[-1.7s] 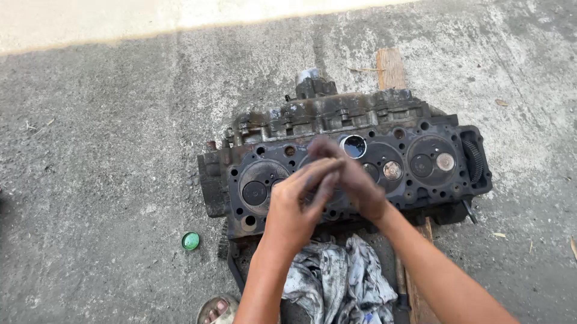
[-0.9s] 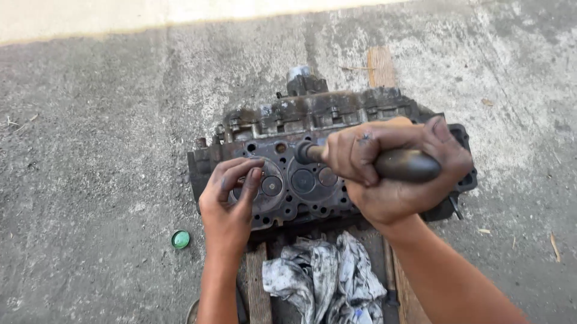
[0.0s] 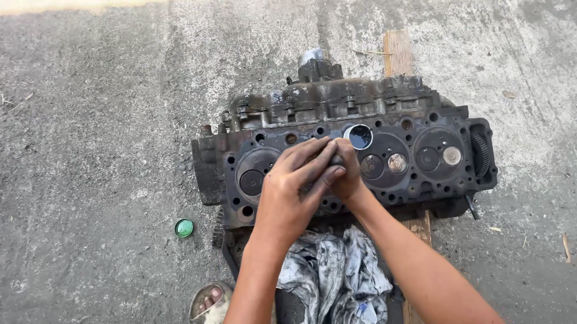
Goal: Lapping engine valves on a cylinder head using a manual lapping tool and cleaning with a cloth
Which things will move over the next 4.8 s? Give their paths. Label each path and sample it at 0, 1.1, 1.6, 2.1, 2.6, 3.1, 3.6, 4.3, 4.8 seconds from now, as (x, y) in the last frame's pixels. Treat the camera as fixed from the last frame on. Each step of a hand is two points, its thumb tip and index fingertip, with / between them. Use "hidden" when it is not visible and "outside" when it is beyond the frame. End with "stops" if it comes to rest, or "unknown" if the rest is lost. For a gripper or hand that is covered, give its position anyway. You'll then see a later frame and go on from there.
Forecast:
dark-handled valve lapping tool: (334, 163) (341, 175) (323, 169) (351, 153) (328, 168) (322, 170) hidden hidden (367, 159)
left hand: (338, 172)/(336, 146) (336, 163)/(340, 148) (300, 204)/(306, 203) (332, 306)/(322, 264) (329, 273)/(324, 250) (292, 216)/(297, 203) (347, 166)/(357, 139) (320, 158)/(314, 126) (272, 203)/(254, 173)
right hand: (327, 166)/(328, 161) (362, 154)/(335, 171) (334, 145)/(320, 176) (392, 126)/(361, 164) (335, 150)/(332, 176) (333, 151)/(325, 177) (344, 151)/(330, 148) (347, 150)/(327, 127) (367, 146)/(382, 149)

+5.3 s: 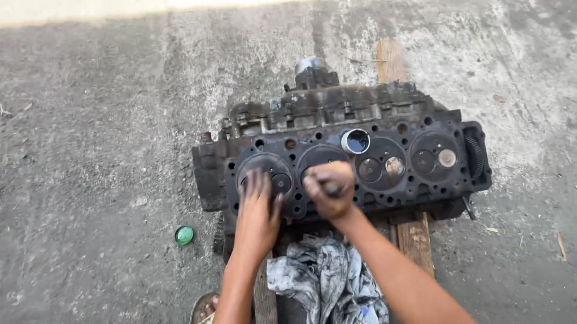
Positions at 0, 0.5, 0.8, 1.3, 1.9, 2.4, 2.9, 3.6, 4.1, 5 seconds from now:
dark-handled valve lapping tool: (325, 185) (326, 184) (326, 183) (327, 182) (334, 184) (341, 186) (333, 203) (328, 172) (339, 178) (322, 176)
left hand: (283, 199)/(267, 173) (357, 179)/(366, 163) (353, 164)/(366, 149) (257, 172)/(276, 147) (355, 183)/(359, 158) (336, 161)/(344, 124) (302, 173)/(309, 143) (275, 199)/(274, 175) (330, 160)/(333, 123) (295, 142)/(297, 112)
right hand: (305, 176)/(320, 197) (319, 173)/(319, 176) (323, 168)/(321, 168) (307, 171)/(319, 178) (334, 171)/(314, 148) (365, 173)/(310, 153) (322, 192)/(321, 207) (321, 152)/(329, 175) (372, 176)/(332, 124) (332, 155)/(320, 127)

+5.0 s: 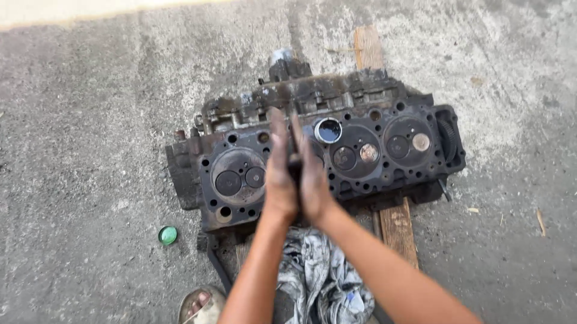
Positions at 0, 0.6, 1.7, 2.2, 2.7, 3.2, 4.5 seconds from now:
dark-handled valve lapping tool: (295, 162) (285, 157) hidden (324, 177) (302, 173) (302, 161) (308, 160)
left hand: (262, 129)/(265, 99) (267, 120)/(268, 98) (291, 115)/(284, 83) (243, 214)/(219, 181) (244, 215)/(219, 181) (289, 150)/(287, 119) (245, 194)/(228, 168)
right hand: (301, 140)/(290, 113) (297, 139)/(289, 109) (312, 163)/(303, 139) (331, 159)/(329, 196) (294, 149)/(304, 182) (309, 156)/(285, 147) (300, 137)/(308, 161)

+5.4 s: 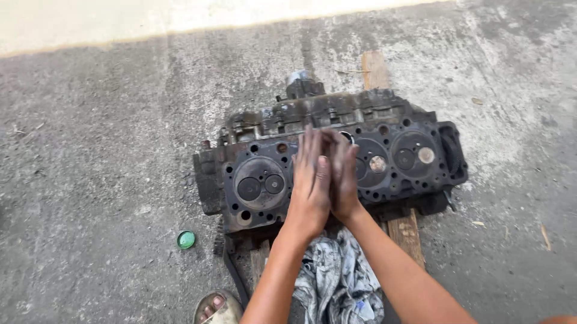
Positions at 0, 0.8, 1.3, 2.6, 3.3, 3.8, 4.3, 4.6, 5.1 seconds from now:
dark-handled valve lapping tool: (331, 176) (324, 163) (327, 170) (320, 176) (328, 172) (338, 161) (324, 162) (334, 162) (330, 156)
left hand: (323, 160)/(318, 128) (312, 133)/(311, 105) (318, 147)/(312, 120) (282, 173)/(281, 149) (290, 162)/(282, 142) (268, 197)/(251, 173) (291, 170)/(284, 147) (316, 159)/(314, 131) (324, 160)/(314, 133)
right hand: (349, 146)/(315, 131) (336, 157)/(317, 135) (327, 151)/(318, 123) (311, 162)/(315, 182) (331, 156)/(327, 171) (331, 144)/(334, 170) (321, 145)/(319, 169) (359, 148)/(320, 122) (327, 146)/(321, 133)

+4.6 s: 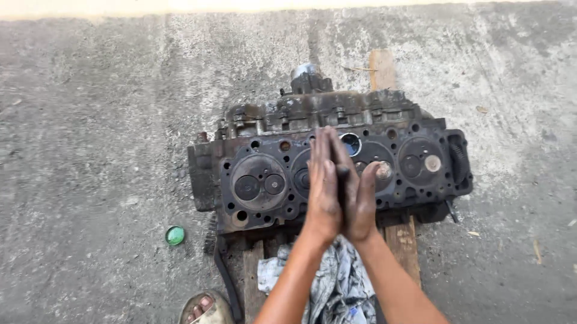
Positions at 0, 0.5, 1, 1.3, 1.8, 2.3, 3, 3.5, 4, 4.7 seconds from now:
dark-handled valve lapping tool: (340, 173) (336, 166) (382, 175) (323, 171) (324, 183) (316, 185) (327, 176) (326, 170) hidden hidden
left hand: (320, 168)/(318, 135) (329, 170)/(318, 138) (248, 192)/(233, 167) (252, 189)/(239, 165) (307, 151)/(309, 124) (290, 177)/(284, 144) (261, 195)/(240, 169) (263, 196)/(240, 169) (351, 164)/(353, 161) (351, 169)/(341, 169)
right hand: (372, 162)/(327, 126) (336, 156)/(328, 139) (399, 178)/(403, 177) (312, 156)/(325, 181) (351, 178)/(322, 124) (363, 179)/(309, 185) (314, 160)/(323, 172) (308, 157)/(320, 174) (294, 167)/(292, 168) (469, 216)/(478, 209)

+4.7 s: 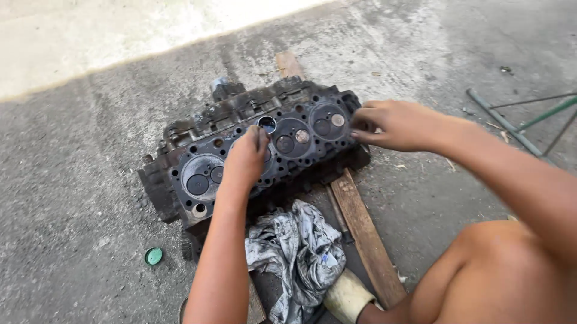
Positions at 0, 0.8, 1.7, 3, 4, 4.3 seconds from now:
dark-handled valve lapping tool: hidden (247, 148) (269, 145) (271, 176) (300, 230) (312, 194)
left hand: (266, 137)/(262, 141) (243, 143)/(238, 123) (218, 171)/(189, 163) (220, 193)/(189, 179) (237, 218)/(231, 201) (270, 257)/(271, 264)
right hand: (352, 135)/(363, 131) (245, 134)/(234, 120) (276, 107)/(265, 139) (262, 154)/(271, 177) (314, 190)/(317, 197) (340, 163)/(350, 174)

